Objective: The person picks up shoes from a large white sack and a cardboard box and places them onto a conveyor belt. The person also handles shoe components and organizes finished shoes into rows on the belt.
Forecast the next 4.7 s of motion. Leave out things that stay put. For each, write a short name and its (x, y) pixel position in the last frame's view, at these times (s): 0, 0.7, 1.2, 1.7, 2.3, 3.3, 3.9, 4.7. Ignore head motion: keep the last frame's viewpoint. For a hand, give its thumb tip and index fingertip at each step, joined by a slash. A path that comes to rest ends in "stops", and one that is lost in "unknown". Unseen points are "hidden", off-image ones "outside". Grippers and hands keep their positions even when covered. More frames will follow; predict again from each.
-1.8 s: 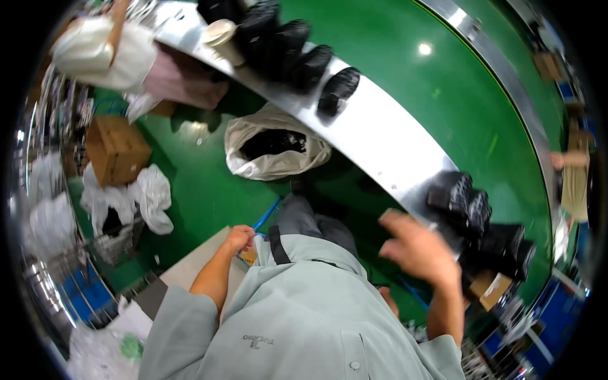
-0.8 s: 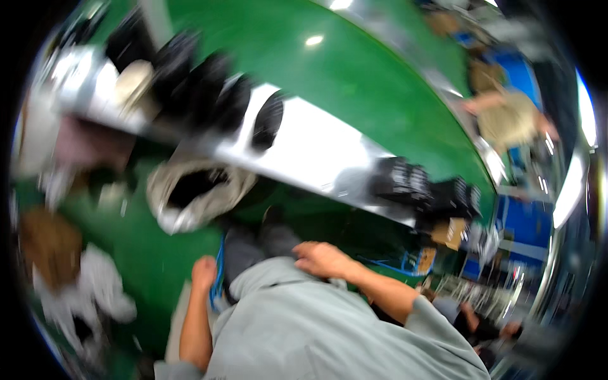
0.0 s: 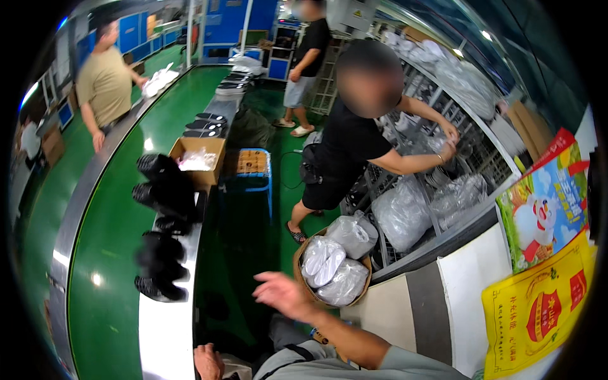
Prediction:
left hand: (216, 352)/(210, 346) (223, 321)/(223, 324) (242, 274)/(241, 278) (252, 256)/(250, 259) (292, 260)/(287, 256) (304, 256)/(304, 249) (309, 264)/(307, 258) (274, 256)/(272, 254)
right hand: (267, 297)/(259, 283) (434, 262)/(431, 262) (451, 284)/(450, 279) (443, 307)/(443, 304) (404, 369)/(403, 367) outside/(338, 379) (343, 369)/(344, 366) (383, 342)/(381, 341)

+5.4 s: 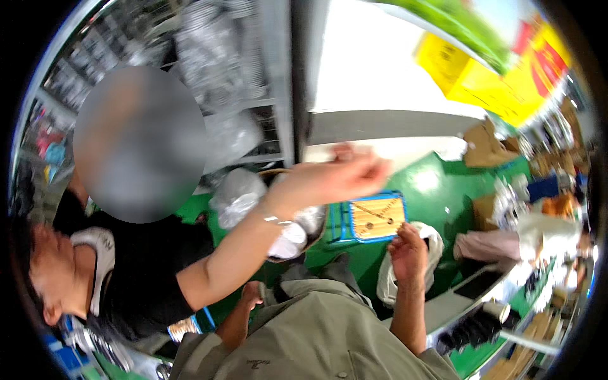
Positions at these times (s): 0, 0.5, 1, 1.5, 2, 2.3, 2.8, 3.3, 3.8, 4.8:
blue metal stool with cardboard seat: (376, 217) (376, 217) (376, 217) (376, 217) (376, 217) (376, 217) (376, 217) (374, 217) (380, 201) (384, 201)
left hand: (262, 285)/(261, 284) (264, 262)/(264, 262) (274, 253)/(274, 254) (267, 247)/(267, 248) (263, 240)/(262, 243) (296, 242)/(294, 242) (329, 232)/(326, 230) (376, 206)/(370, 188) (378, 186)/(373, 181) (366, 271)/(365, 268)
right hand: (406, 229)/(404, 224) (408, 254)/(405, 249) (407, 258)/(403, 254) (401, 257)/(397, 255) (350, 280)/(344, 278) (361, 283)/(355, 281) (388, 295)/(384, 293) (381, 306)/(377, 304) (391, 297)/(386, 297) (341, 317)/(324, 318)

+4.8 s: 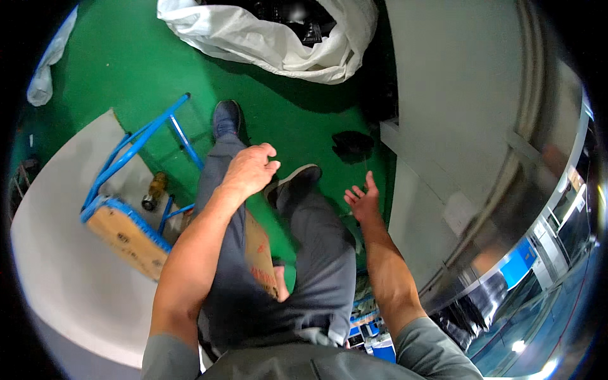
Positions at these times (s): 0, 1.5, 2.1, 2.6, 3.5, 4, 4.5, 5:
stack of black perforated shoe inserts: (352, 146) (327, 227) (501, 321) (504, 264) (506, 281) stops
black perforated shoe insert: hidden hidden hidden (456, 314) (456, 314) (449, 306) (450, 317) (430, 333)
left hand: (275, 164)/(269, 154) (305, 256)/(292, 177) (511, 284)/(493, 261) (505, 237)/(486, 235) (497, 223)/(476, 206) (458, 237)/(437, 210) (456, 261)/(443, 233) (428, 253)/(416, 226)
right hand: (370, 173)/(366, 181) (380, 226)/(338, 194) outside/(490, 342) (497, 284)/(502, 287) (426, 310)/(421, 316) (429, 294)/(427, 299) (427, 307)/(425, 311) (406, 321)/(402, 321)

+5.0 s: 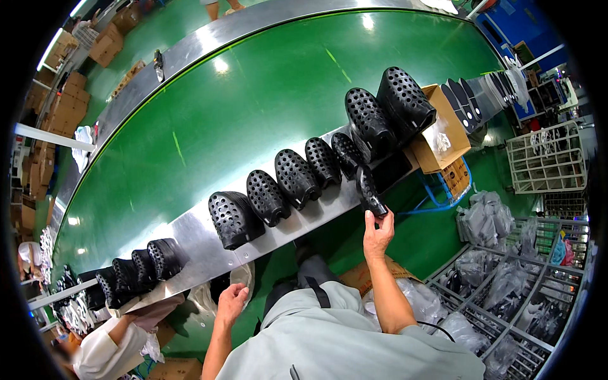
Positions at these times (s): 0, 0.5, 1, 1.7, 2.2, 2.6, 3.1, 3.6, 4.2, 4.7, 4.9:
black perforated shoe insert: (370, 192) (351, 158) (349, 157) hidden hidden hidden hidden hidden hidden hidden hidden
bunch of black perforated shoe inserts: hidden hidden hidden hidden hidden (252, 212) (251, 210) (257, 210) (271, 224) (271, 245) (269, 269)
left hand: (245, 290)/(245, 288) (253, 291)/(247, 286) (257, 291)/(251, 286) (276, 299)/(273, 297) (292, 290)/(292, 289) (298, 274)/(299, 273) (247, 220)/(246, 218) (251, 204)/(246, 204) (269, 228)/(272, 226) (270, 250)/(272, 246) (270, 273)/(273, 266)
right hand: (367, 212)/(379, 205) (355, 181)/(371, 169) (349, 177)/(368, 164) (333, 258)/(332, 257) (309, 239)/(316, 232) (267, 217)/(278, 204) (262, 195)/(268, 196) (262, 206)/(265, 203) (275, 216)/(276, 207) (272, 234)/(276, 230) (268, 258)/(270, 252)

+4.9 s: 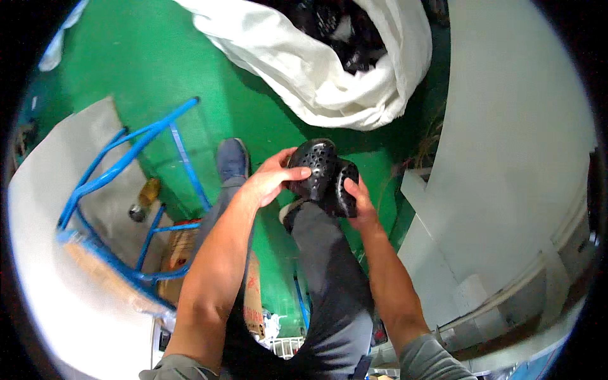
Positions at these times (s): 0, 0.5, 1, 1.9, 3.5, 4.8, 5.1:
bunch of black perforated shoe inserts: (323, 177) (261, 290) (317, 83) hidden hidden hidden hidden
white woven sack of black inserts: (323, 52) (323, 52) (323, 52) (309, 14) hidden hidden hidden
left hand: (309, 172)/(304, 152) (223, 285)/(231, 216) (278, 74)/(279, 55) outside unknown
right hand: (347, 181)/(339, 165) (305, 279)/(329, 208) (384, 90)/(361, 77) (387, 72)/(413, 68) unknown

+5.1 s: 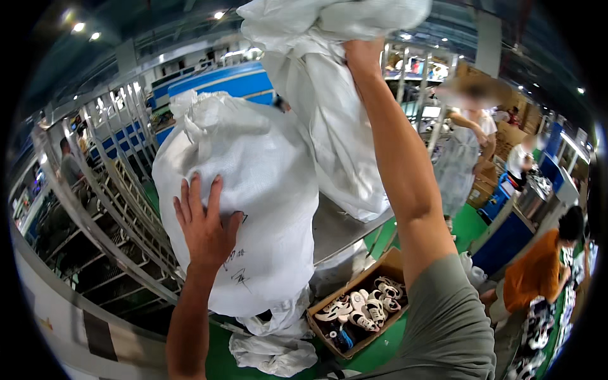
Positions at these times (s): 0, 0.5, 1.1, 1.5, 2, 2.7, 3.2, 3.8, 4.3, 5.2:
white woven sack of black inserts: (328, 109) (332, 127) hidden hidden hidden hidden hidden hidden hidden hidden
crumpled empty white sack: (273, 352) (273, 352) (273, 352) (273, 352) (273, 352) (284, 349) (290, 348) (290, 348) (290, 348) hidden
left hand: (234, 216)/(217, 180) (222, 226)/(206, 193) (227, 204)/(207, 174) outside (259, 363)/(249, 342) (287, 345)/(286, 336) outside (269, 366)/(269, 368) (310, 328)/(310, 329) (314, 370)/(316, 367)
right hand: (333, 29)/(340, 12) (297, 136)/(300, 122) (396, 209)/(395, 205) (356, 371)/(358, 376) outside outside outside outside outside outside

